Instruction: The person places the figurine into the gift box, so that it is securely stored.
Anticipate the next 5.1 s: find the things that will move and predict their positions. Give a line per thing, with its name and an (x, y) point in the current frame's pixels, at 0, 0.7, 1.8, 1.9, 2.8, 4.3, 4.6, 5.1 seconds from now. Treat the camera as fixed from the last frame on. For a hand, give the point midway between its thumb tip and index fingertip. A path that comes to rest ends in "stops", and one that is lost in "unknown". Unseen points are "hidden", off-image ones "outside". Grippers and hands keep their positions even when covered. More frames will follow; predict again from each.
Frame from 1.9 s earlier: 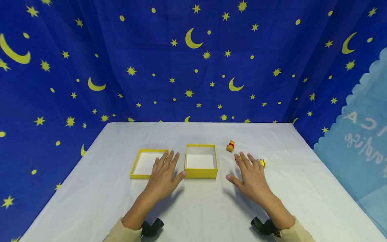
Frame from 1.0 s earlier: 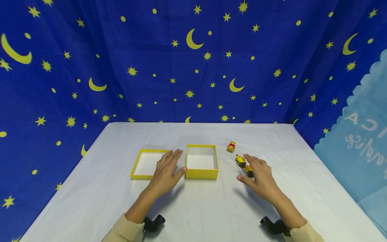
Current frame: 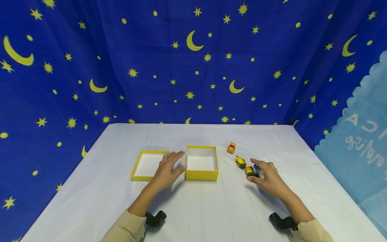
yellow minion figurine in brown outfit: (250, 171) (250, 171) (249, 172) (249, 172) (249, 173) (229, 166) (225, 163) (219, 161)
right hand: (247, 168) (248, 169) (247, 171) (247, 171) (247, 172) (228, 165) (223, 163) (216, 161)

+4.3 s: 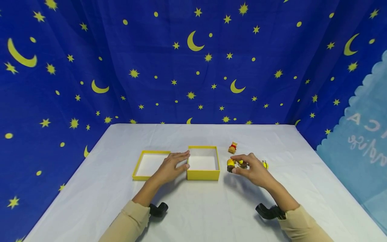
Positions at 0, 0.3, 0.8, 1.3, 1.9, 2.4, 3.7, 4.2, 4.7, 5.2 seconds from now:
yellow minion figurine in brown outfit: (230, 165) (226, 163) (220, 161) (215, 159) (206, 159) (201, 159) (195, 165) (194, 167) stops
right hand: (229, 165) (224, 163) (217, 160) (213, 158) (205, 158) (199, 157) (192, 163) (192, 166) stops

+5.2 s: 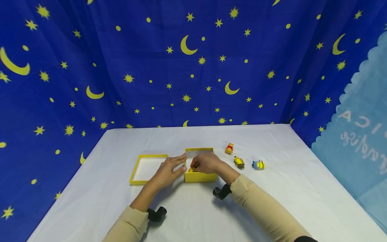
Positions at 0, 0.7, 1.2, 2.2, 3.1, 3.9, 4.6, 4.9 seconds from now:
right hand: (190, 170) (189, 167) (190, 161) (228, 153) (254, 156) (257, 162) stops

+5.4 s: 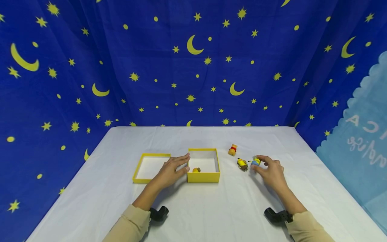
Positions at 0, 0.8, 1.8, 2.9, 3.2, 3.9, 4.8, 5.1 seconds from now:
yellow minion figurine in blue overalls: (256, 162) (240, 160) (220, 159) (210, 163) (210, 165) (209, 167) stops
right hand: (253, 161) (237, 159) (217, 158) (206, 164) (206, 165) (205, 168) stops

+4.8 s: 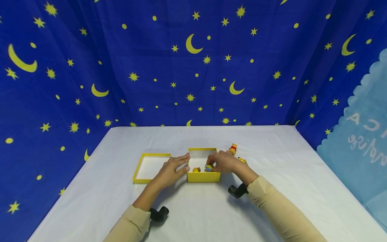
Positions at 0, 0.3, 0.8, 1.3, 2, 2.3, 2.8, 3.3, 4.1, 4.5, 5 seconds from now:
right hand: (206, 170) (206, 170) (206, 170) (207, 163) (226, 152) (232, 155) (236, 159) (237, 162) (237, 163) (237, 162) (237, 160)

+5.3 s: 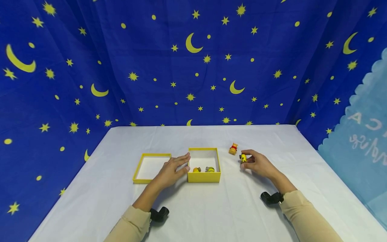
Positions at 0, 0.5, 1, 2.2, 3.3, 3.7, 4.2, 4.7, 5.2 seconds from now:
yellow minion figurine with dark hat: (243, 159) (245, 162) (246, 164) (242, 161) (228, 154) (225, 152) (218, 149) (211, 149) (205, 152)
right hand: (239, 159) (242, 161) (242, 164) (239, 161) (225, 155) (220, 152) (213, 150) (207, 149) (201, 152)

